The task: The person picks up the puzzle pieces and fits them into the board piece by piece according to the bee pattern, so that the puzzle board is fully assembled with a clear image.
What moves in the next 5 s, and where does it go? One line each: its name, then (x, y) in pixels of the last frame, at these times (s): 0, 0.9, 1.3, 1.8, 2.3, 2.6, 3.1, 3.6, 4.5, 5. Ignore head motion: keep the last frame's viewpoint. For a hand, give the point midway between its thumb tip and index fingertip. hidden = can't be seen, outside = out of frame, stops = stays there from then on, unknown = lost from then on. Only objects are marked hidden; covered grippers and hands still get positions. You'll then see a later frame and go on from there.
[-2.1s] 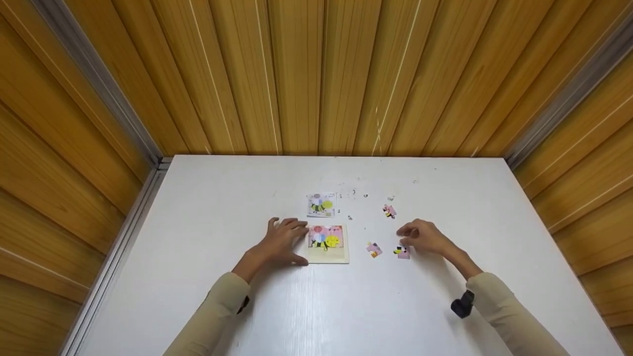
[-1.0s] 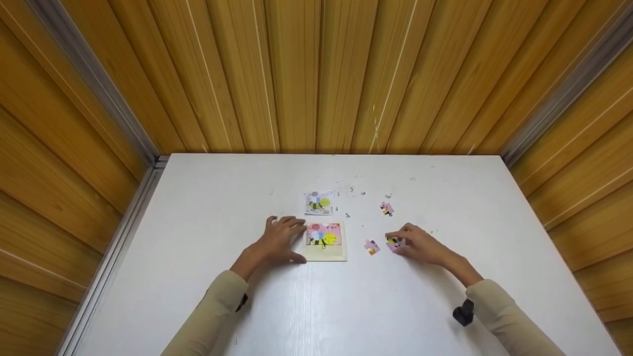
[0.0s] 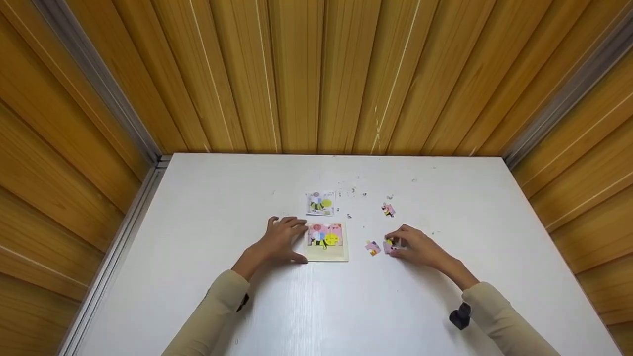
pink puzzle piece with bee tail: (391, 244) (366, 242) (349, 240) (334, 240) (320, 245) (318, 247) (316, 248) stops
right hand: (394, 249) (369, 246) (353, 244) (337, 245) (324, 250) (320, 251) stops

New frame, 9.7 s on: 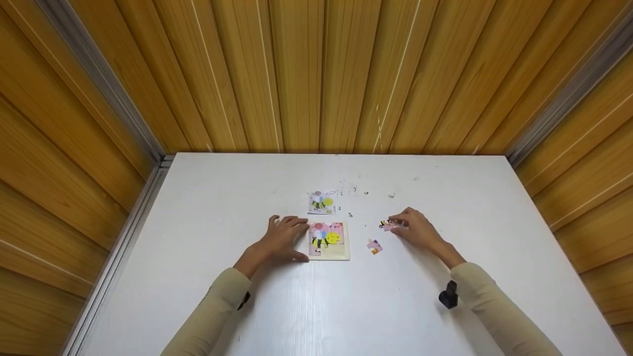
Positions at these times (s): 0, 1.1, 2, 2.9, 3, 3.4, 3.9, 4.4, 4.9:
pink puzzle piece with bee stripes: (387, 225) (383, 228) (355, 236) (330, 245) stops
right hand: (396, 227) (394, 231) (366, 240) (336, 252) (335, 252) (328, 252) (328, 254) (333, 252) (333, 253)

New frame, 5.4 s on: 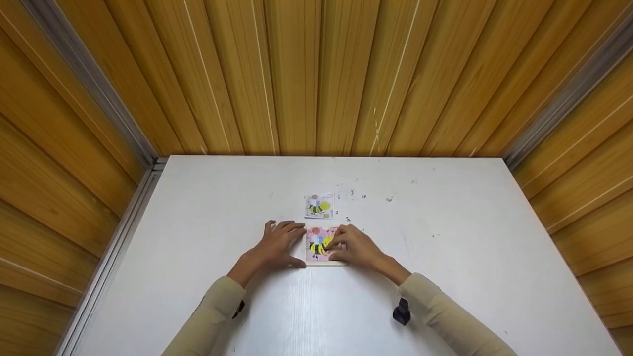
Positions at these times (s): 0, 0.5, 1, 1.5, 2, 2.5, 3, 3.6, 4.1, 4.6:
pink puzzle piece with orange patch: hidden hidden hidden hidden (372, 251) (372, 254) (367, 253) (351, 249) (339, 249) (335, 254)
right hand: (333, 258) (335, 258) (336, 258) (363, 246) (376, 255) (379, 258) (371, 257) (357, 252) (346, 255) (343, 259)

